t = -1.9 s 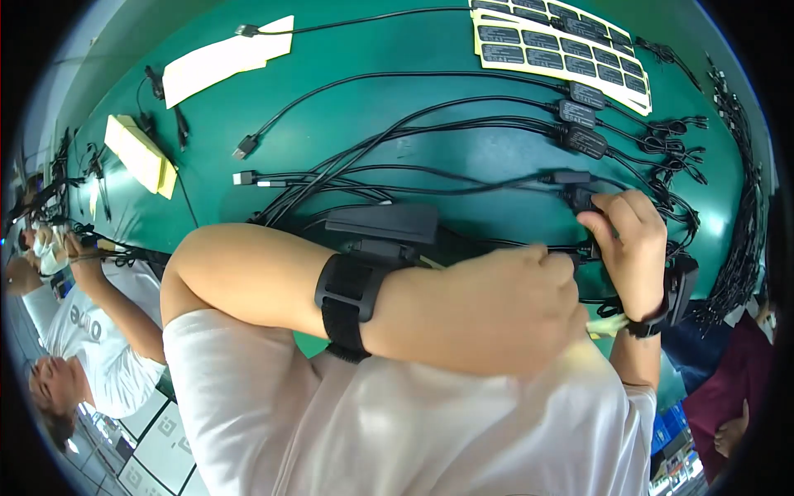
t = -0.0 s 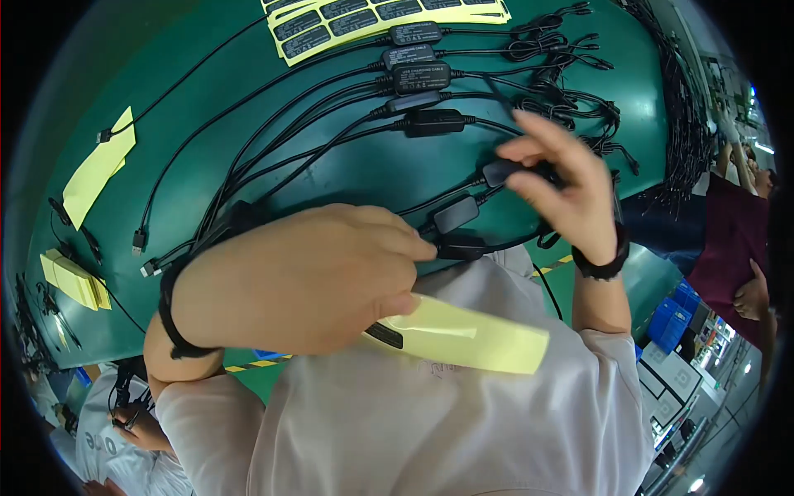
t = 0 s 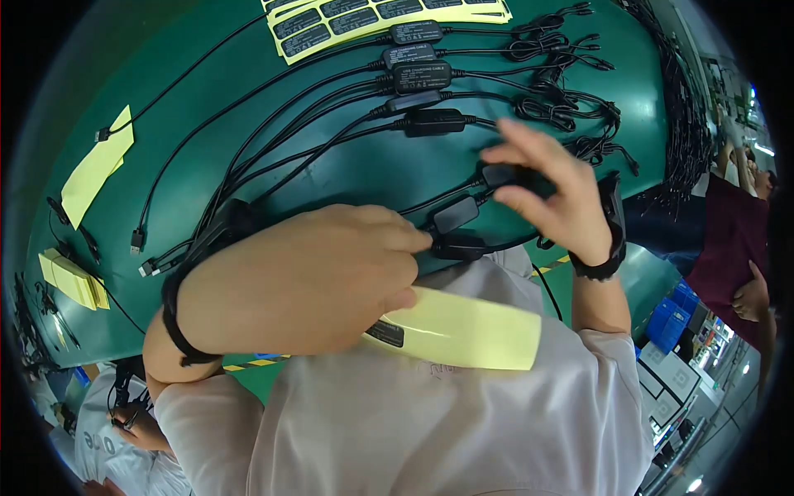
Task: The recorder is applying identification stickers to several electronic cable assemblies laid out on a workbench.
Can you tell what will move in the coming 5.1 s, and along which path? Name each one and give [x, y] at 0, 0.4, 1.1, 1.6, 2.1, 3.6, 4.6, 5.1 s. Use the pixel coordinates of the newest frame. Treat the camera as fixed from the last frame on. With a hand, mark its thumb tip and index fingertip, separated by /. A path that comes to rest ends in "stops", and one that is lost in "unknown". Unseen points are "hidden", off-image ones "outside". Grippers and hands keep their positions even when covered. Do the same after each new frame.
yellow sticker backing strip: [449, 330] [482, 316] [451, 264] [453, 246] stops
black label sticker: [502, 91] [538, 93] [452, 140] [427, 113] [467, 174] [460, 160] [457, 162] [462, 156]
black cable with inline box: [500, 174] [502, 169] [450, 177] [441, 155] [447, 154] [441, 151] [444, 154] [453, 153]
left hand: [391, 306]/[379, 291] [401, 302]/[401, 280] [393, 269]/[391, 257] [395, 254]/[393, 242] [392, 257]/[387, 240] [394, 266]/[389, 240] [393, 262]/[387, 244] [393, 255]/[386, 239]
right hand: [508, 183]/[495, 123] [494, 190]/[505, 109] [474, 192]/[456, 158] [481, 153]/[438, 128] [486, 161]/[490, 155] [474, 143]/[477, 142] [463, 148]/[478, 142] [468, 147]/[487, 134]

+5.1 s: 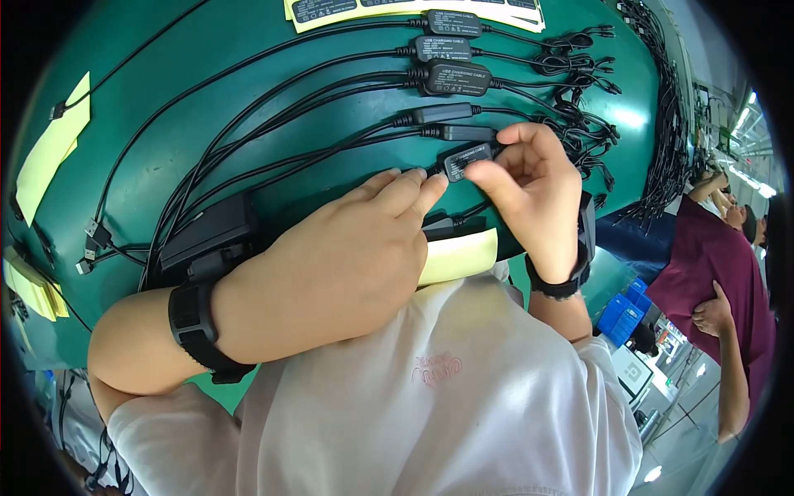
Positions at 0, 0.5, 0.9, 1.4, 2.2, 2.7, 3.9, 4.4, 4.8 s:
yellow sticker backing strip: [455, 258] [457, 260] [505, 259] [477, 235] [463, 240] [460, 364] [480, 289] [495, 253] [489, 241]
black label sticker: hidden hidden [487, 286] [518, 311] [568, 353] hidden [453, 173] [502, 147] [505, 164]
black cable with inline box: [466, 161] [462, 160] [505, 161] stops
black cable with inline box: hidden hidden hidden hidden hidden [417, 223] [458, 212] [479, 184] [474, 190]
left hand: [390, 266]/[382, 246] [415, 266]/[390, 252] [475, 274]/[440, 273] [488, 251]/[481, 249] [484, 244]/[453, 250] [381, 370]/[385, 354] [403, 309]/[392, 297] [424, 268]/[418, 254] [429, 262]/[417, 251]
right hand: [477, 153]/[497, 142] [515, 166]/[521, 134] [506, 259]/[533, 200] [488, 252]/[517, 218] [563, 337]/[590, 327] [495, 234]/[530, 184] [499, 205]/[458, 202] [512, 190]/[506, 174] [504, 185]/[496, 168]

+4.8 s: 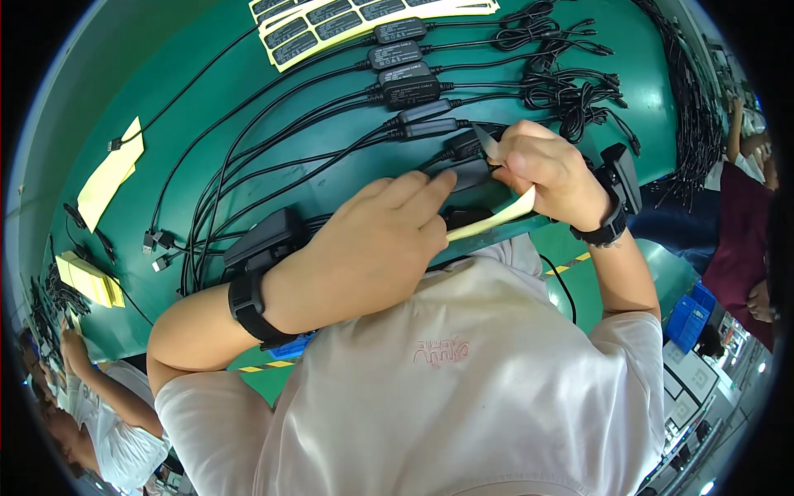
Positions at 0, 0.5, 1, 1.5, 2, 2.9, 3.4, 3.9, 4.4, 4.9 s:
yellow sticker backing strip: [488, 222] [484, 233] [482, 248] [476, 254] [476, 254] [481, 244] [489, 218] [449, 194] [424, 143] [359, 132]
black label sticker: [488, 144] [561, 88] [480, 191] [471, 188] [469, 189] [478, 183] [467, 184] stops
left hand: [430, 248]/[417, 237] [427, 257]/[417, 240] [418, 269]/[405, 253] [416, 268]/[405, 257] [417, 269]/[407, 255] [418, 267]/[407, 257] [452, 232]/[407, 252] [439, 210]/[425, 229] [421, 175]/[419, 221] [320, 93]/[329, 70]
right hand: [501, 168]/[473, 147] [536, 179]/[545, 123] [487, 169]/[492, 174] [485, 171]/[490, 172] [483, 171]/[488, 172] [499, 159]/[505, 150] [582, 225]/[550, 107] [462, 237]/[468, 194] [455, 210]/[453, 179] [549, 290]/[599, 217]

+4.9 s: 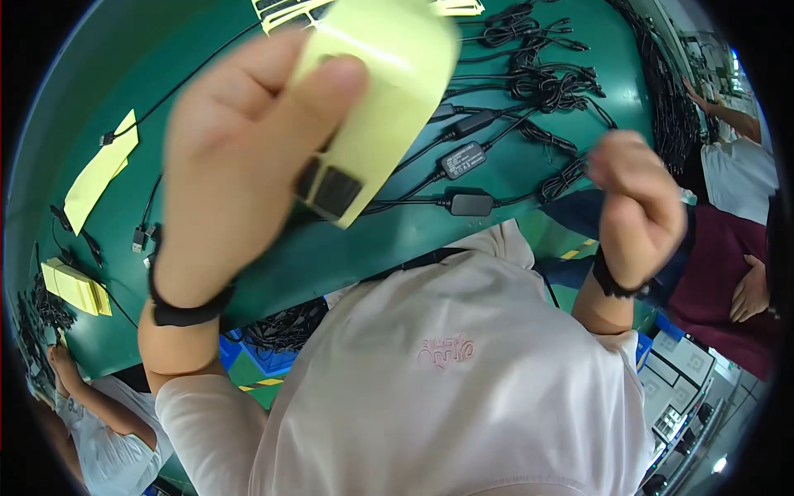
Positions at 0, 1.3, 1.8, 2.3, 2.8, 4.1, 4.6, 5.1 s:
yellow sticker backing strip: [372, 105] [470, 266] [480, 262] [480, 262] [478, 261] [133, 56] [378, 286] [252, 269]
black label sticker: [463, 160] [463, 160] [463, 160] [463, 160] [463, 160] [463, 160] [463, 160] [449, 140]
black label sticker: hidden [491, 201] [490, 197] [487, 198] [485, 197] [471, 174] hidden hidden
black cable with inline box: [473, 124] [473, 124] [473, 124] [473, 124] [473, 124] [473, 124] [473, 124] [462, 106]
black cable with inline box: [463, 160] [463, 160] [463, 160] [463, 160] [463, 160] [463, 160] [463, 160] [450, 140]
black cable with inline box: [469, 202] [482, 189] [484, 190] [483, 191] [482, 192] [469, 175] [461, 165] [453, 143]
bundle of black cables: [414, 88] [414, 88] [414, 88] [414, 88] [414, 88] [414, 88] [396, 94] [400, 102]
left hand: [342, 64]/[342, 52] [403, 256]/[448, 206] [408, 258]/[450, 211] stops
right hand: [556, 251]/[595, 172] [504, 192]/[506, 192] [503, 187]/[507, 186] [501, 186]/[505, 187] [498, 188]/[504, 187] [474, 194]/[486, 154] [532, 142]/[503, 53] [520, 119]/[475, 45]

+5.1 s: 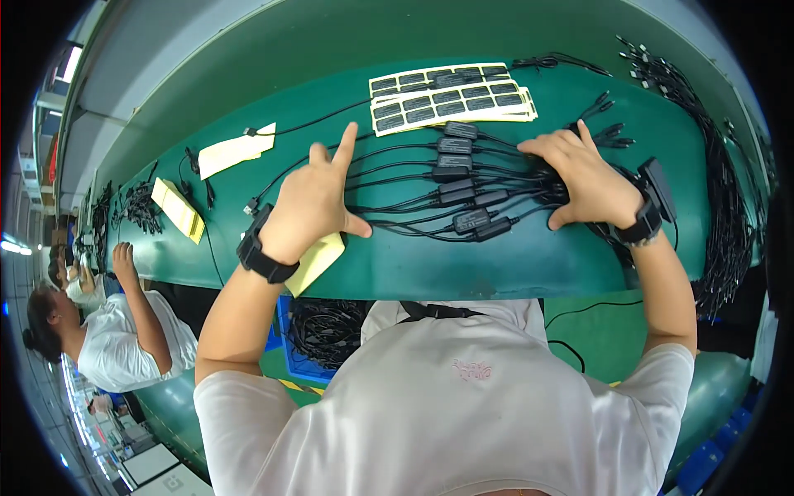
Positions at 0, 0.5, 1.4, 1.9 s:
yellow sticker backing strip: [314, 262] [324, 268] outside outside
bundle of black cables: [459, 186] [469, 213] outside outside
left hand: [360, 239]/[349, 127] [358, 237]/[351, 220] outside outside
right hand: [559, 221]/[522, 148] [561, 225]/[538, 185] outside outside

